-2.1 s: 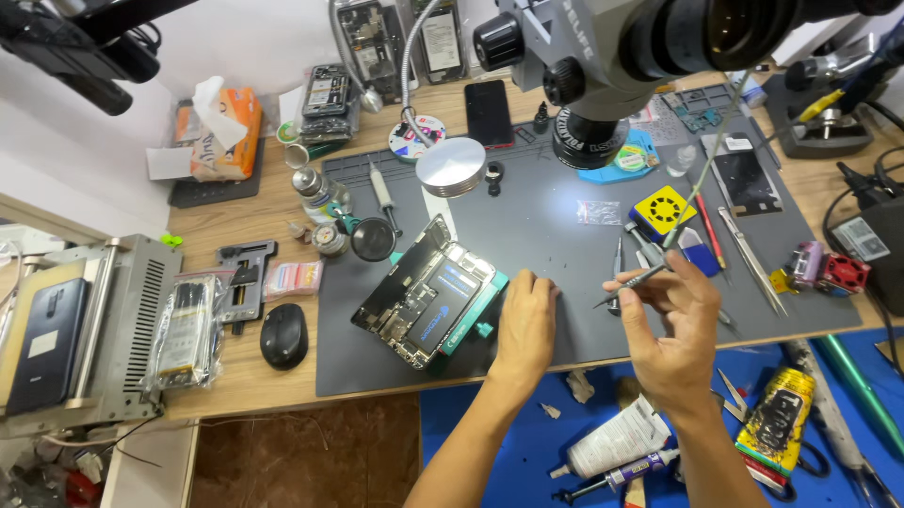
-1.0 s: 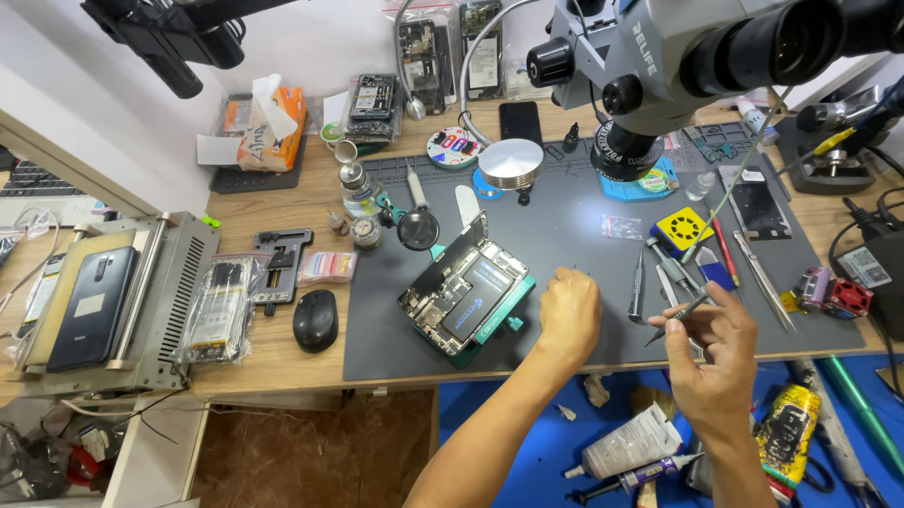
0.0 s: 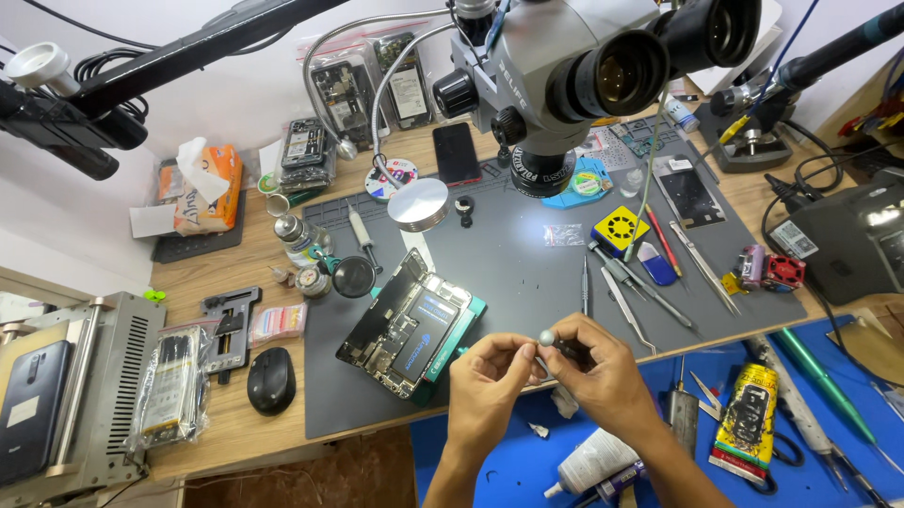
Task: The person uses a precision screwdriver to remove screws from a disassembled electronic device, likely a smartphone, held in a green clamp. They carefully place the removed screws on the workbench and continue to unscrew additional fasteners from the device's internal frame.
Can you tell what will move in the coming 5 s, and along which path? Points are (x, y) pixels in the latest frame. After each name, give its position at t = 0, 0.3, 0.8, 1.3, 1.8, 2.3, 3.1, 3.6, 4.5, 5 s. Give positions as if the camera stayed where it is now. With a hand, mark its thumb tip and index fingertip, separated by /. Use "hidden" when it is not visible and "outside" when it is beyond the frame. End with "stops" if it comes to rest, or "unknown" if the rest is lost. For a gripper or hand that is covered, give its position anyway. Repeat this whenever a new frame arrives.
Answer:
slim grey precision screwdriver: (554, 344) (530, 345) (478, 367) (439, 335) (424, 319) (430, 313) (524, 296) (584, 299) (624, 301) (581, 327)
left hand: (533, 350)/(535, 347) (494, 351)/(504, 366) (446, 355)/(456, 371) (393, 365)/(406, 358) (341, 387)/(356, 384) (393, 371)/(399, 341) (407, 348)/(401, 319) (524, 310)/(520, 307) (549, 321)/(555, 330) (528, 338)/(533, 354)
right hand: (546, 348)/(545, 350) (512, 357)/(517, 361) (470, 366)/(463, 359) (440, 335)/(436, 334) (415, 326)/(417, 319) (449, 314)/(423, 307) (519, 304)/(510, 285) (574, 301)/(595, 272) (617, 313)/(674, 285) (573, 346)/(623, 319)

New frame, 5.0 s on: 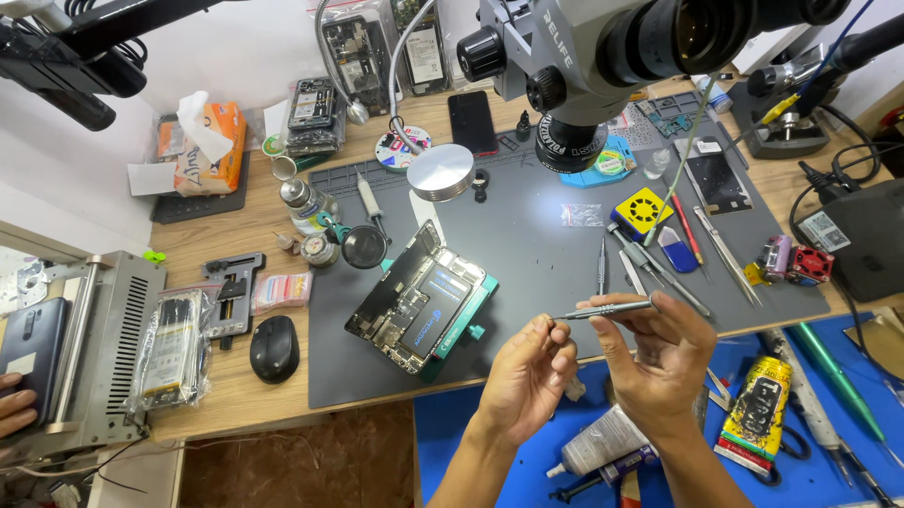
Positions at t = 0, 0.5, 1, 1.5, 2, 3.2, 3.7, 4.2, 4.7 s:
slim grey precision screwdriver: (607, 309) (596, 316) (595, 317) (596, 299) (597, 293) (448, 265) (444, 262) (454, 262) (536, 277)
left hand: (544, 318)/(548, 334) (540, 321)/(543, 337) (535, 322)/(542, 334) (528, 325)/(538, 328) (523, 344)/(535, 338) (413, 325)/(418, 292) (415, 325)/(418, 290) (416, 321)/(418, 292) (468, 322)/(470, 306)
right hand: (596, 328)/(655, 302) (587, 334)/(642, 308) (585, 333)/(641, 309) (590, 312)/(646, 274) (596, 303)/(655, 264) (451, 282)/(473, 233) (443, 283)/(461, 234) (454, 280)/(477, 229) (533, 291)/(584, 240)

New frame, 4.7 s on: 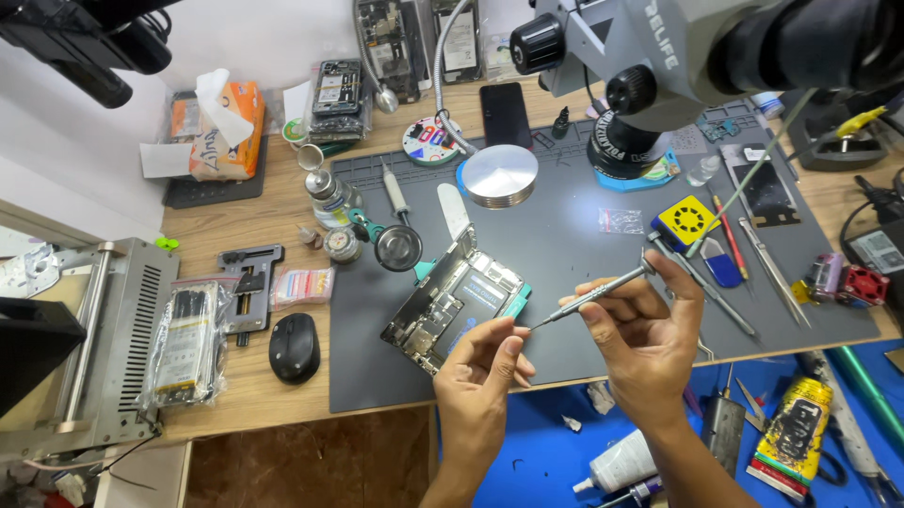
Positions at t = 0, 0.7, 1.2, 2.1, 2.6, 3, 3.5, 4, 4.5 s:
slim grey precision screwdriver: (593, 295) (664, 314) (706, 332) (694, 341) (708, 348) (692, 350) (676, 348) stops
left hand: (515, 339)/(514, 321) (567, 335)/(576, 339) (581, 331)/(590, 336) (585, 333)/(593, 335) (581, 333)/(590, 339) (577, 339)/(586, 348) stops
right hand: (589, 310)/(650, 259) (655, 329)/(730, 289) (684, 346)/(778, 323) (672, 353)/(767, 342) (685, 360)/(787, 347) (666, 361)/(769, 351) (654, 360)/(750, 350) stops

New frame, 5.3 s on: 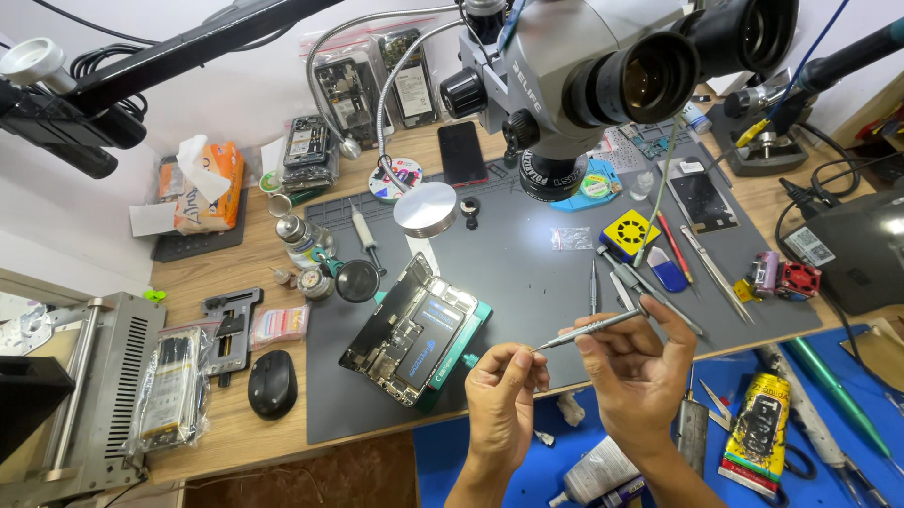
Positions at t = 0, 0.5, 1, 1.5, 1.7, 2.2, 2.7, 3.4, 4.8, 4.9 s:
slim grey precision screwdriver: (592, 329) (594, 326) (591, 322) (476, 303) (425, 305) (423, 305) (417, 301) (413, 303) (400, 312) (402, 308)
left hand: (527, 354)/(530, 356) (530, 356)/(532, 353) (517, 353)/(529, 351) (444, 388)/(441, 381) (435, 382)/(430, 375) (452, 371)/(382, 336) (453, 367)/(388, 327) (455, 367)/(372, 329) stops
right hand: (584, 344)/(644, 304) (589, 338)/(644, 299) (591, 334)/(647, 294) (483, 319)/(503, 278) (435, 317)/(438, 282) (436, 315)/(438, 281) (430, 317)/(431, 281) (426, 318)/(422, 284) (414, 323)/(399, 297) (418, 321)/(409, 292)

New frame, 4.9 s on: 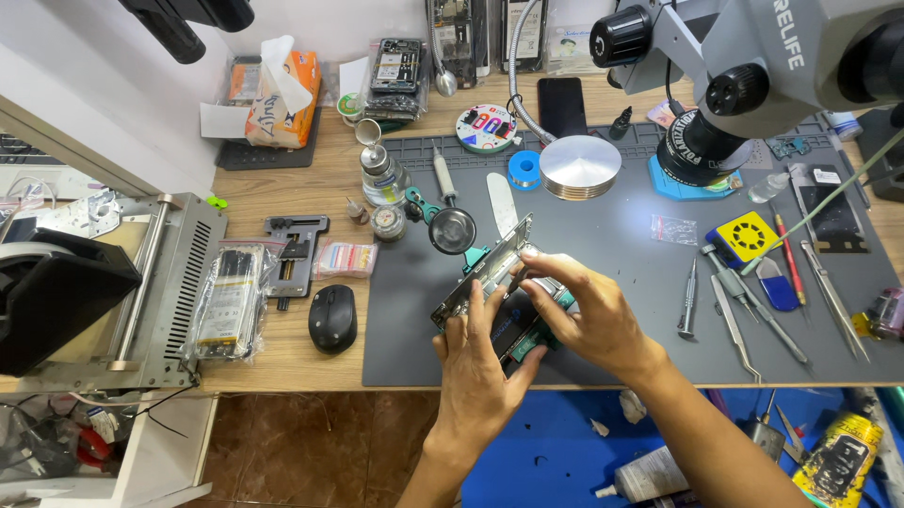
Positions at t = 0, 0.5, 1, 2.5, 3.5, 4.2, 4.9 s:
slim grey precision screwdriver: (517, 274) (543, 265) (597, 300) (628, 359) (625, 360) (621, 362) (625, 356)
left hand: (544, 352)/(475, 287) (538, 351)/(475, 295) (532, 349)/(536, 339) (544, 336)/(555, 348) (542, 335)/(551, 353) stops
right hand: (528, 291)/(533, 258) (551, 276)/(573, 230) (607, 307)/(652, 261) (627, 374)/(707, 380) (624, 371)/(701, 377) (620, 371)/(694, 380) (619, 367)/(701, 364)

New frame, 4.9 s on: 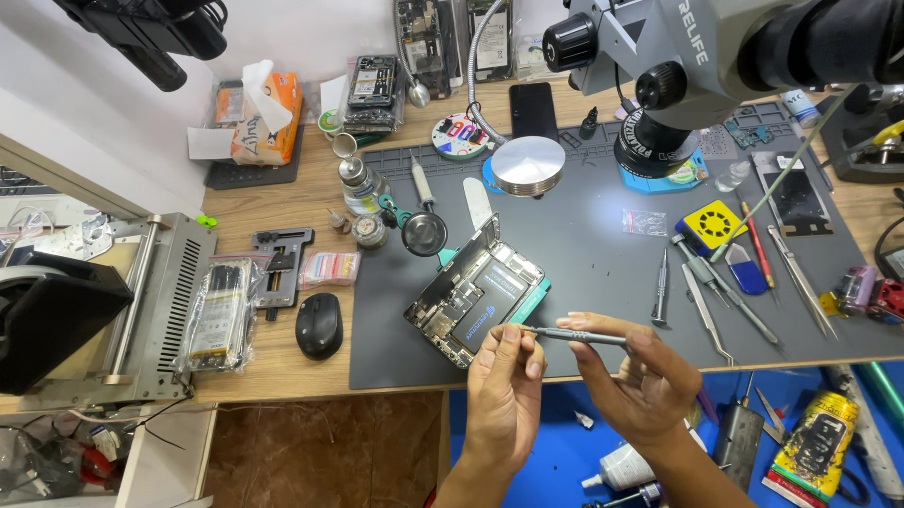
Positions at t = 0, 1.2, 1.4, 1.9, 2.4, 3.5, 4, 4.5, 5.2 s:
slim grey precision screwdriver: (576, 336) (514, 268) (489, 266) (480, 261) (475, 259) (460, 265) (465, 262) (466, 263) (475, 260)
left hand: (510, 327)/(517, 337) (528, 356)/(501, 354) (541, 358)/(496, 346) (549, 357)/(499, 331) (548, 359)/(503, 334) (548, 364)/(503, 345) (545, 357)/(503, 347) (543, 350)/(503, 342) (530, 350)/(493, 344)
right hand: (576, 348)/(638, 336) (522, 282)/(540, 248) (498, 276)/(506, 243) (491, 277)/(496, 242) (486, 274)/(489, 240) (476, 270)/(460, 250) (480, 265)/(465, 249) (479, 268)/(466, 248) (486, 268)/(482, 244)

